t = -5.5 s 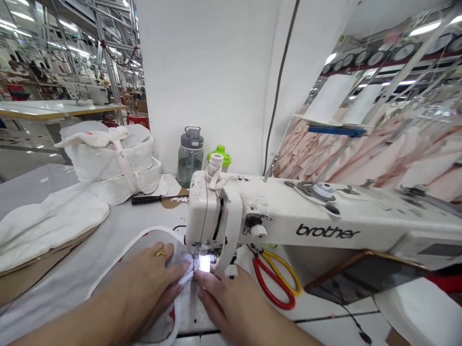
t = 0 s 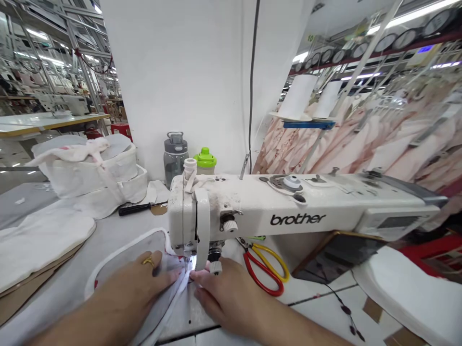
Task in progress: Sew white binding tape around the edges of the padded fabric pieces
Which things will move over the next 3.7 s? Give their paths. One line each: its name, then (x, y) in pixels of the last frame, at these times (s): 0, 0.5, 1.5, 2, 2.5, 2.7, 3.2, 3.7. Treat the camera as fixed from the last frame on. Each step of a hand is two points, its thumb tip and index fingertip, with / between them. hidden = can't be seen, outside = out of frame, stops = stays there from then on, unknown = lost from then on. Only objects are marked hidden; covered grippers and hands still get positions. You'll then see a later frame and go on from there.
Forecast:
grey sewing template with red marks: (139, 284) (136, 299) (146, 283) (142, 268) (139, 282) (137, 290) (134, 299) (149, 297)
white padded fabric piece: (139, 287) (136, 301) (146, 285) (142, 271) (139, 284) (137, 293) (134, 301) (150, 299)
left hand: (155, 285)/(177, 275) (166, 300)/(181, 280) (164, 300)/(184, 282) (173, 273)/(181, 274) (161, 277)/(178, 275) (163, 287)/(177, 282) (170, 279)/(181, 274) (164, 291)/(184, 282)
right hand: (196, 290)/(190, 278) (196, 289)/(193, 287) (190, 311)/(186, 292) (191, 294)/(186, 277) (193, 297)/(188, 288) (194, 294)/(191, 288) stops

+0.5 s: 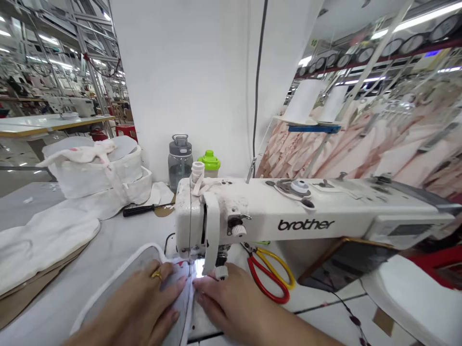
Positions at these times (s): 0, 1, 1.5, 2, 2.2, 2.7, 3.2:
grey sewing template with red marks: (141, 303) (151, 287) (147, 272) (143, 285) (141, 293) (139, 303) (153, 302)
white padded fabric piece: (141, 305) (151, 289) (147, 275) (143, 288) (141, 296) (139, 305) (155, 304)
left hand: (170, 305)/(186, 285) (168, 305)/(188, 288) (178, 277)/(185, 279) (166, 281)/(182, 280) (167, 291)/(181, 287) (175, 283)/(185, 278) (169, 295)/(188, 287)
right hand: (201, 295)/(197, 293) (195, 317)/(191, 298) (196, 300)/(191, 282) (198, 304)/(192, 294) (199, 300)/(195, 294) stops

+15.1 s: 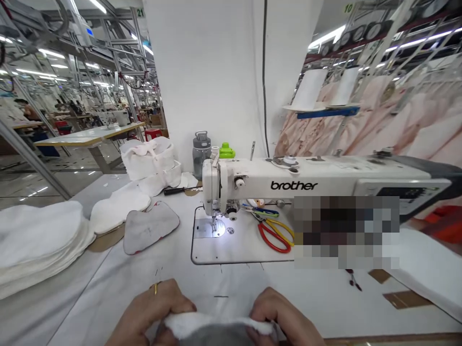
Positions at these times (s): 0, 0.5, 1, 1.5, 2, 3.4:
white padded fabric piece: hidden hidden (216, 282) (210, 273) (200, 271) (206, 277)

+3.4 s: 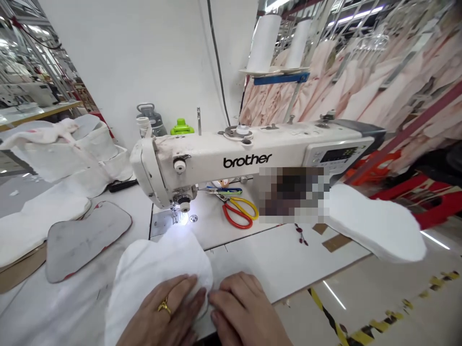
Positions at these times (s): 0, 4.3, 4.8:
grey sewing template with red marks: (85, 238) hidden (183, 265)
white padded fabric piece: (159, 284) hidden (180, 262)

